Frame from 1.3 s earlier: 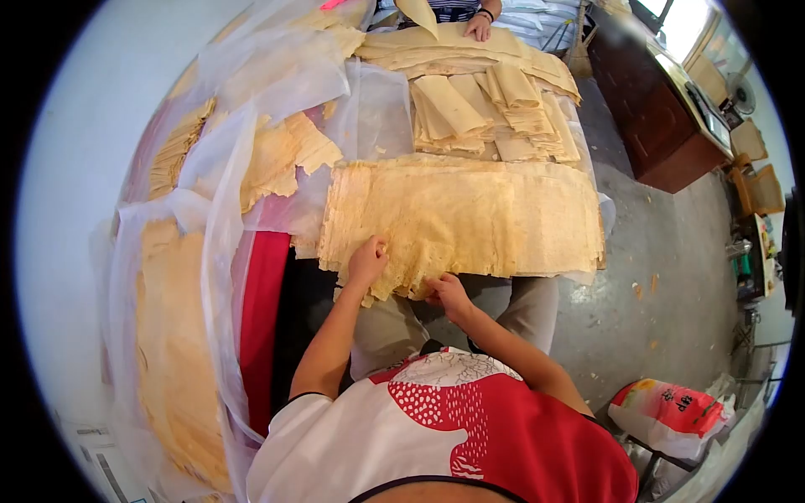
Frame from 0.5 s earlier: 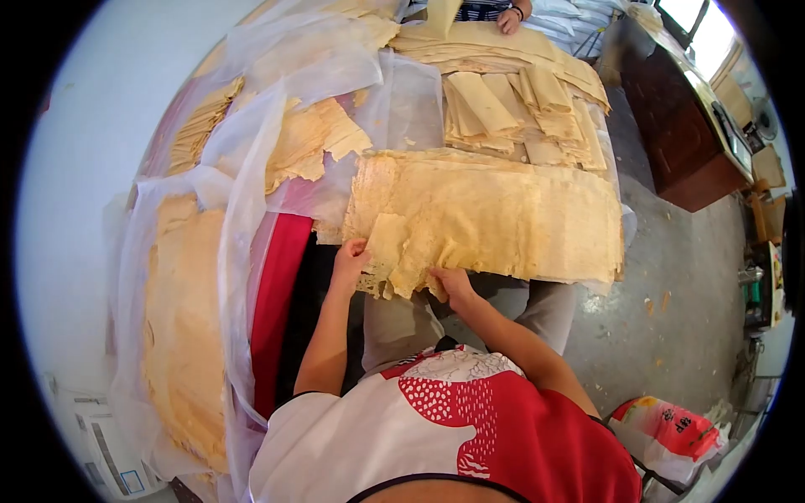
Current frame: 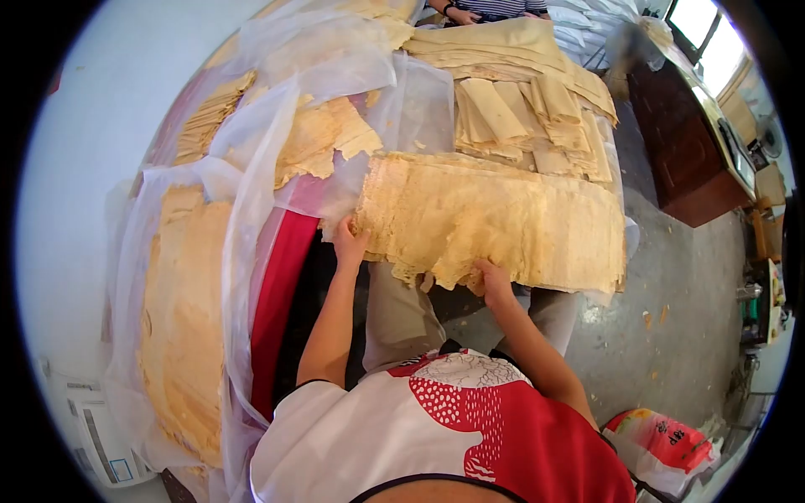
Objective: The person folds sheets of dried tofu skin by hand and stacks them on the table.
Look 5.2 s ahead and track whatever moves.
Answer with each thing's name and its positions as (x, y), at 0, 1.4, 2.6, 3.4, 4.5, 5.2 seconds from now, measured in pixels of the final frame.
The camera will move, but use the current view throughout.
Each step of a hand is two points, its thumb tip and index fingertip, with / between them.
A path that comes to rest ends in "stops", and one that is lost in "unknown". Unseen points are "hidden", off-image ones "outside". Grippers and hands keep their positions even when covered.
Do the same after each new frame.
ragged tofu skin scrap: (450, 249) (531, 228) (532, 227) hidden hidden hidden
torn tofu skin sheet: (447, 211) (224, 175) (246, 160) stops
tofu skin sheet: hidden (453, 214) (497, 221) (537, 211) (554, 228) (524, 232)
left hand: (365, 226)/(350, 214) (138, 206)/(125, 201) (417, 235)/(409, 222) (521, 232)/(519, 205) (505, 237)/(506, 214) (463, 247)/(476, 216)
right hand: (475, 258)/(474, 252) (562, 237)/(569, 225) (487, 255)/(490, 236) (510, 253)/(517, 231) (561, 261)/(568, 248) (578, 264)/(570, 258)

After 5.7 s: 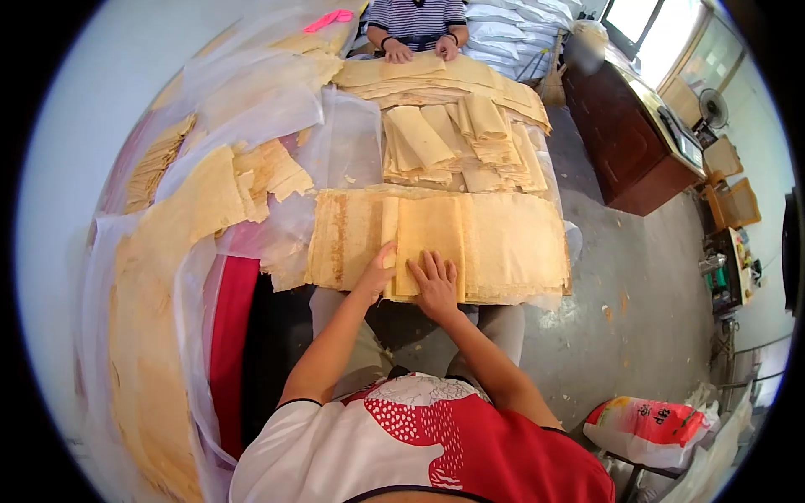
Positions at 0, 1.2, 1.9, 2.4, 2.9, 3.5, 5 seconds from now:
tofu skin sheet: (425, 245) (416, 238) (418, 240) (432, 126) (436, 136) stops
tofu skin sheet: (491, 245) (491, 245) (491, 245) (491, 245) (429, 243) (435, 231) (404, 241)
left hand: (398, 266)/(397, 239) (426, 252)/(426, 227) (410, 235)/(398, 209) (377, 227)/(364, 211) (347, 266)/(340, 256) (353, 251)/(353, 245) (305, 270)/(307, 262)
right hand: (420, 284)/(412, 258) (448, 256)/(456, 257) (447, 249)/(453, 248) (463, 154)/(468, 155) (385, 295)/(388, 268) (398, 236)/(401, 228) (515, 235)/(524, 224)

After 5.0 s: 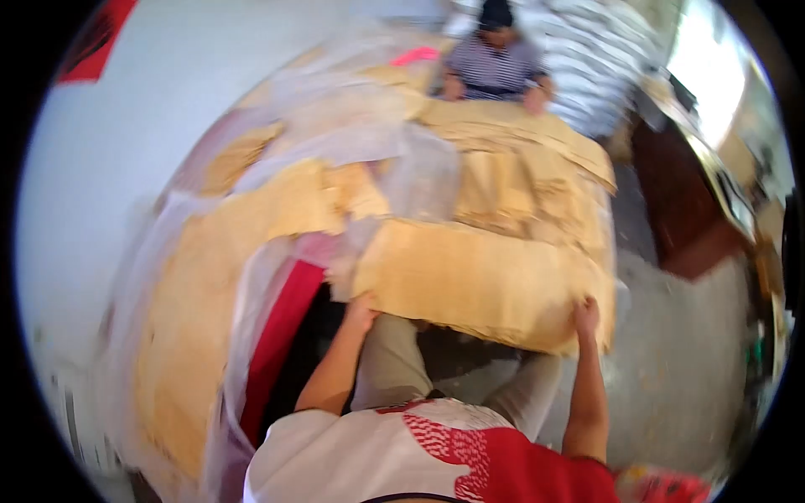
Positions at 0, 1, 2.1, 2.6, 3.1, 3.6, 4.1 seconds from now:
torn tofu skin sheet: (264, 207) (290, 159) (461, 294) (262, 163) (261, 196) stops
tofu skin sheet: (478, 283) (592, 318) (592, 318) (592, 318) (592, 318) (592, 318) (509, 298)
thin tofu skin piece: hidden hidden (502, 303) (471, 305) (485, 292) (505, 300) (499, 296)
left hand: (378, 286)/(381, 279) (285, 150)/(284, 150) (461, 288)/(463, 291) (192, 123)/(198, 120) (423, 312)/(413, 273) (425, 328)/(433, 306) (382, 300)/(376, 296)
right hand: (576, 301)/(587, 293) (574, 334)/(576, 330) (511, 322)/(507, 318) (518, 325)/(514, 321) (524, 299)/(520, 294) (553, 340)/(546, 342) (508, 351)/(510, 354)

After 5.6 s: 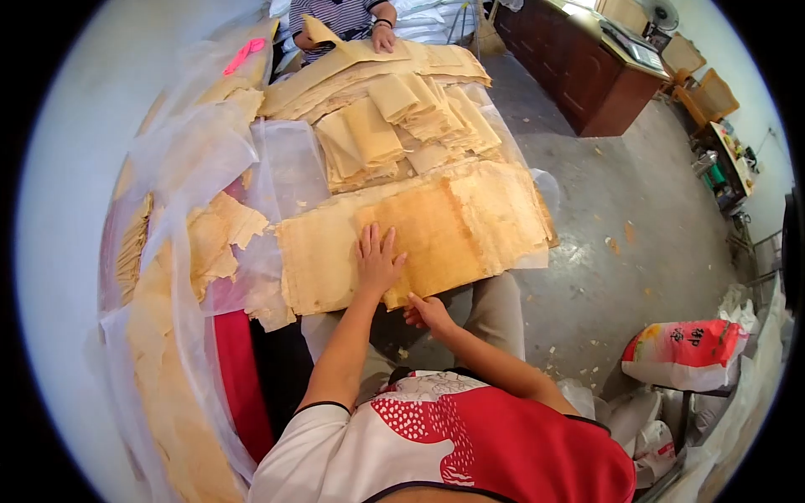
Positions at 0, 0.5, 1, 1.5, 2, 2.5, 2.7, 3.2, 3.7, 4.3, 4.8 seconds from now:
tofu skin sheet: (428, 236) (414, 246) (387, 254) (358, 262) (327, 268) (331, 263) (351, 282) (363, 267) (363, 269) (369, 265) (356, 246)
left hand: (401, 251)/(391, 225) (390, 271)/(377, 249) (382, 297)/(380, 268) (385, 300)/(379, 281) (344, 294)/(340, 286) (356, 302)/(353, 283) (348, 313)/(355, 302) (331, 270)/(333, 264) (383, 260)/(375, 239) (347, 273)/(333, 253) (320, 254)/(317, 246)
right hand: (410, 292)/(408, 305) (446, 277)/(443, 283) (463, 275)/(460, 271) (408, 333)/(404, 312) (380, 282)/(359, 255) (389, 270)/(380, 262) (398, 300)/(388, 289) (394, 235)/(400, 232) (385, 233)/(389, 223) (384, 265)/(383, 236) (394, 246)/(402, 219)

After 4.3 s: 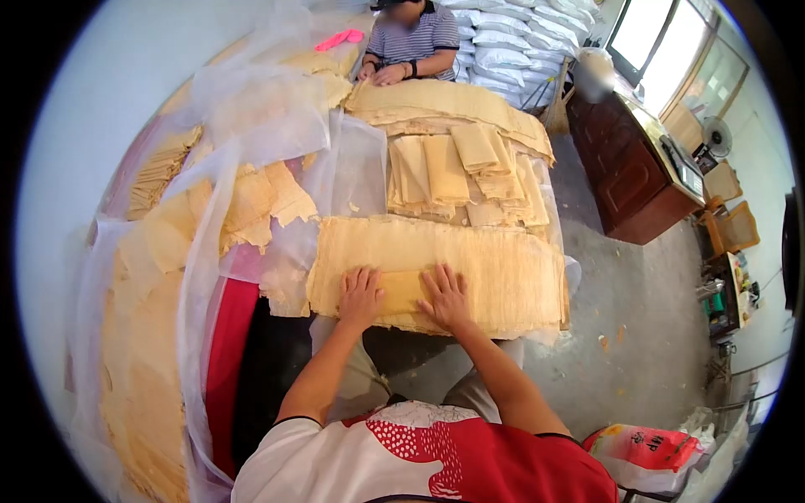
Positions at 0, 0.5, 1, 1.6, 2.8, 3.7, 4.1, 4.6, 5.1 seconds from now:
tofu skin sheet: (402, 292) (394, 269) (371, 176) stops
tofu skin sheet: (440, 254) (440, 254) (440, 254) (440, 254) (437, 279) (446, 276) (452, 271) (475, 234) (309, 209)
left hand: (381, 291)/(376, 268) (362, 264)/(360, 254) (319, 208)/(307, 189) (333, 288)/(329, 275) (357, 301)/(348, 268) (388, 296)/(390, 276) (460, 330)/(468, 312) (482, 271)/(480, 268) (204, 158)/(218, 152)
right hand: (419, 297)/(427, 270) (436, 283)/(451, 262) (433, 290)/(440, 269) (400, 322)/(405, 295) (362, 302)/(366, 294) (553, 317)/(555, 316) (554, 304)/(570, 300) (510, 280)/(523, 259) (472, 317)/(482, 296)

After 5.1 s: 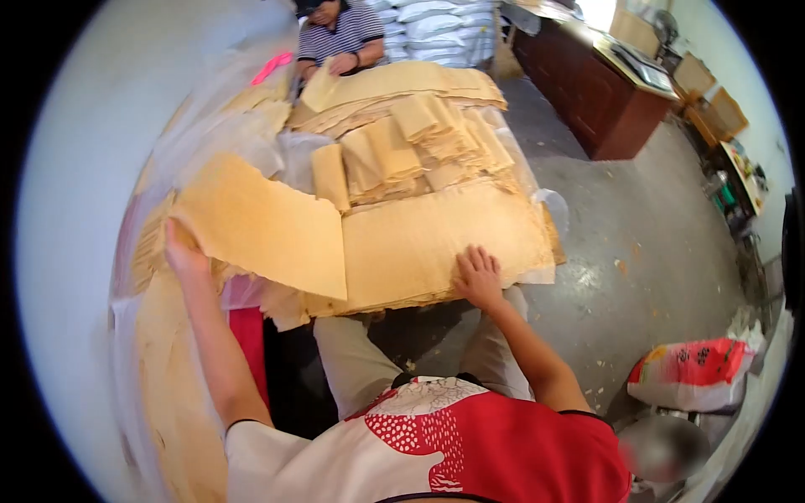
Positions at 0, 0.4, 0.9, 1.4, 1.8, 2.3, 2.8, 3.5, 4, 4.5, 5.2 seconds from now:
torn tofu skin sheet: (163, 308) (163, 308) (163, 308) (163, 308) (163, 308) (163, 308) (163, 308) (163, 308) (172, 293) (171, 292) (335, 123)
tofu skin sheet: (264, 226) (213, 265) (175, 279) (314, 248) (392, 284) (395, 262) (358, 237) (408, 247) (404, 250) (402, 256) (362, 273)
left hand: (169, 216)/(180, 207) (101, 267)/(106, 260) (71, 263)/(77, 259) (403, 230)/(390, 196) (391, 345)/(394, 311) (350, 313)/(352, 294) (263, 256)/(265, 237) (252, 264)/(238, 244) (203, 288)/(198, 277) (169, 258)/(170, 257) (332, 66)/(338, 59)
right hand: (457, 278)/(460, 254) (452, 277)/(454, 249) (451, 277)/(450, 251) (427, 262)/(436, 239) (479, 264)/(480, 256) (510, 228)/(506, 223) (488, 207)/(484, 200) (515, 235)/(506, 238) (517, 250)/(516, 253) (518, 257)/(517, 252) (374, 247)/(413, 197)

